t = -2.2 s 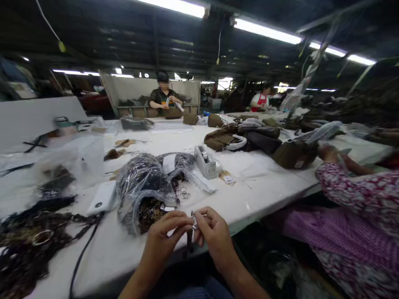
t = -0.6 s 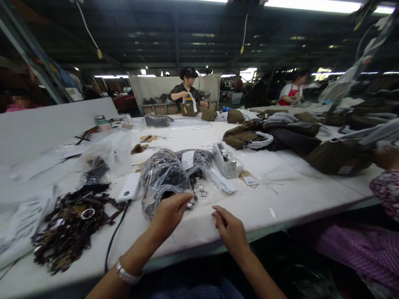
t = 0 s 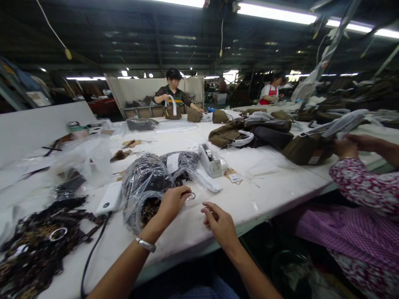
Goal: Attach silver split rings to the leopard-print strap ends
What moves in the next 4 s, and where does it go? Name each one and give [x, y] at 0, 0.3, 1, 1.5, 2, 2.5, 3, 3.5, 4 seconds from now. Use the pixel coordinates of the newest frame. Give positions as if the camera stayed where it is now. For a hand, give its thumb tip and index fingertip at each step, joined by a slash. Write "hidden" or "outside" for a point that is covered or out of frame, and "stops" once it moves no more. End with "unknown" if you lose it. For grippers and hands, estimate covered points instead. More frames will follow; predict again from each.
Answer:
silver split ring: [191, 196] [200, 214] [196, 217] [202, 220] [196, 228] [187, 231] [190, 234] [191, 236] [196, 227]
leopard-print bear charm: hidden hidden hidden hidden hidden [187, 217] [181, 226] [184, 225] [191, 240]
left hand: [190, 195]/[193, 195] [200, 211]/[203, 211] [198, 219]/[195, 220] [174, 214]/[179, 207] [176, 205]/[178, 203] [180, 213]/[182, 210] [192, 222]/[191, 224] [182, 217]/[185, 217] [190, 230]/[192, 232]
right hand: [206, 209]/[203, 205] [205, 208]/[201, 212] [200, 217]/[198, 215] [205, 214]/[202, 218] [198, 220]/[196, 226] [189, 226]/[187, 228] [191, 231]/[184, 232] [193, 230]/[189, 233] [197, 219]/[196, 222]

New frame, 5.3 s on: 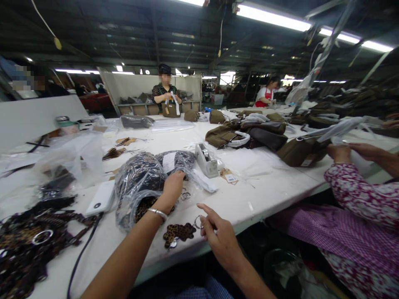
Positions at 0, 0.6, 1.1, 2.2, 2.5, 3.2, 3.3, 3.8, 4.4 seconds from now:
silver split ring: [199, 222] [207, 218] [206, 222] [200, 233] [196, 234] stops
leopard-print bear charm: [186, 232] [201, 224] [200, 230] [198, 250] [187, 247] [190, 252] [190, 250] [191, 256] [192, 255]
dark braided strap: hidden [188, 204] [183, 212] [187, 243] [181, 251] [184, 247] [185, 248] [186, 253] [186, 254]
left hand: [185, 178]/[188, 177] [185, 204]/[191, 200] [190, 195]/[184, 199] [198, 230]/[200, 228] [195, 230]/[196, 226] [192, 232]/[192, 232] [192, 231]/[192, 233] [191, 234]/[193, 236] [185, 236]/[187, 237]
right hand: [202, 218]/[198, 205] [210, 215]/[206, 203] [209, 217]/[205, 205] [199, 222]/[200, 228] [197, 227]/[197, 230] [195, 226]/[197, 233] [195, 225]/[197, 230] [196, 229]/[198, 236] [198, 226]/[198, 231]

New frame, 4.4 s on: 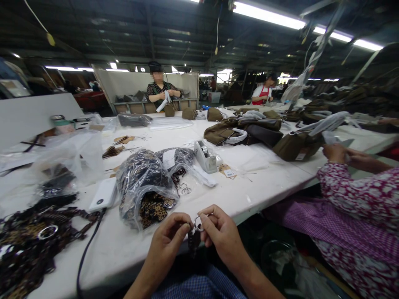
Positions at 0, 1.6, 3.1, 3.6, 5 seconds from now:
leopard-print bear charm: [175, 227] [175, 227] [173, 228] [177, 222] [177, 244]
silver split ring: hidden [174, 238] [180, 243] [178, 236] [180, 228]
right hand: [200, 215]/[200, 220] [198, 212]/[193, 208] [183, 239]/[180, 244] [181, 233]/[177, 236] [183, 222]/[182, 227]

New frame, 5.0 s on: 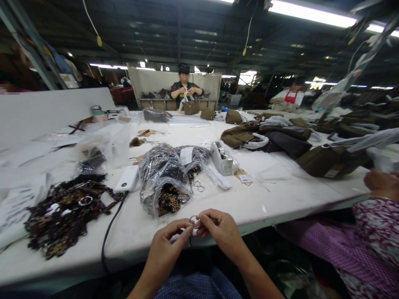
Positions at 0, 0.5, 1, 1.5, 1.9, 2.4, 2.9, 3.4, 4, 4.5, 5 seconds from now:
leopard-print bear charm: [190, 236] [195, 247] [193, 234] [196, 238] [202, 234] [215, 207] [221, 205] [213, 208] hidden hidden hidden
silver split ring: [195, 222] [195, 226] [198, 224] [200, 231] [206, 226] [222, 206] [223, 205] [218, 208] [214, 213] [212, 221] [205, 224]
dark braided strap: hidden hidden hidden hidden hidden hidden [212, 179] [209, 199] [201, 222] [203, 229] [201, 229]
left hand: [192, 229]/[194, 230] [196, 230]/[199, 234] [190, 230]/[194, 229] [195, 233]/[197, 235] [200, 226]/[198, 229] [199, 177]/[201, 179] [210, 181]/[212, 179] [203, 199]/[201, 195] [204, 211]/[207, 207] [209, 221]/[211, 222] [200, 218]/[206, 219]
right hand: [199, 216]/[196, 221] [195, 223]/[190, 223] [200, 215]/[199, 222] [200, 221]/[201, 230] [206, 219]/[202, 218] [227, 200]/[222, 192] [228, 199]/[226, 186] [220, 202]/[215, 203] [215, 203]/[214, 209] [211, 210]/[213, 218] [208, 216]/[208, 222]

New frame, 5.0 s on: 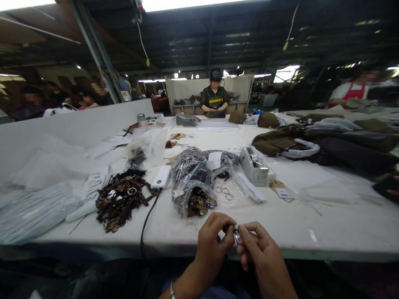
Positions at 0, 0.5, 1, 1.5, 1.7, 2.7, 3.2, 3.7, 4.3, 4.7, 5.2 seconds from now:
leopard-print bear charm: hidden [232, 247] [232, 246] [231, 233] [241, 216] hidden hidden hidden hidden hidden hidden
silver split ring: [238, 236] [239, 235] [237, 237] [233, 238] [224, 233] hidden hidden hidden hidden hidden hidden
dark braided strap: [233, 240] [231, 240] [232, 234] [230, 229] hidden hidden hidden hidden hidden hidden hidden
silver split ring: hidden hidden hidden hidden hidden hidden [221, 185] [234, 202] [229, 211] [233, 222] [239, 213]
leopard-print bear charm: hidden hidden hidden hidden hidden hidden hidden hidden [220, 204] [227, 211] [217, 208]
left hand: [231, 227]/[237, 230] [232, 228]/[235, 229] [228, 230]/[232, 227] [229, 229]/[230, 225] [224, 224]/[222, 220] unknown
right hand: [241, 228]/[239, 234] [242, 223]/[242, 233] [242, 226]/[241, 236] [236, 226]/[234, 234] [229, 228]/[224, 222] [228, 192]/[223, 189] [222, 183]/[220, 185] [236, 199]/[235, 201] [229, 207]/[227, 209] [234, 219]/[230, 222] [240, 206]/[239, 212]

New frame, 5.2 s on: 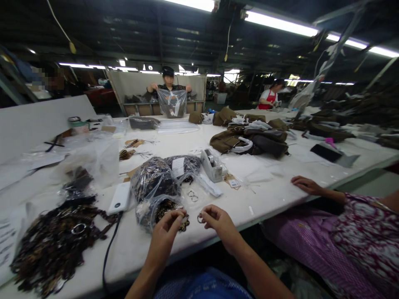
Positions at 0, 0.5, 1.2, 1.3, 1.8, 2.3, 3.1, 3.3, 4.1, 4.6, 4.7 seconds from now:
silver split ring: [201, 218] [198, 219] [196, 228] [197, 222] [196, 219] [200, 223] [202, 218] [204, 215] [219, 198] stops
leopard-print bear charm: [183, 221] [193, 234] [187, 231] [187, 228] [193, 228] [196, 230] [198, 225] [202, 216] [212, 195] [213, 201] [213, 202]
left hand: [183, 217]/[185, 217] [197, 225]/[198, 228] [193, 225]/[195, 226] [191, 224]/[194, 224] [190, 223]/[193, 221] [194, 226]/[197, 227] [195, 222]/[195, 223] [202, 218]/[199, 220] [186, 178]/[191, 173] [191, 177]/[189, 172] [191, 179]/[190, 174]
right hand: [201, 213]/[201, 217] [200, 213]/[197, 216] [197, 222]/[194, 220] [199, 216]/[196, 216] [197, 215]/[195, 214] [201, 211]/[197, 210] [203, 214]/[201, 215] [206, 211]/[204, 212] [222, 196]/[218, 197] stops

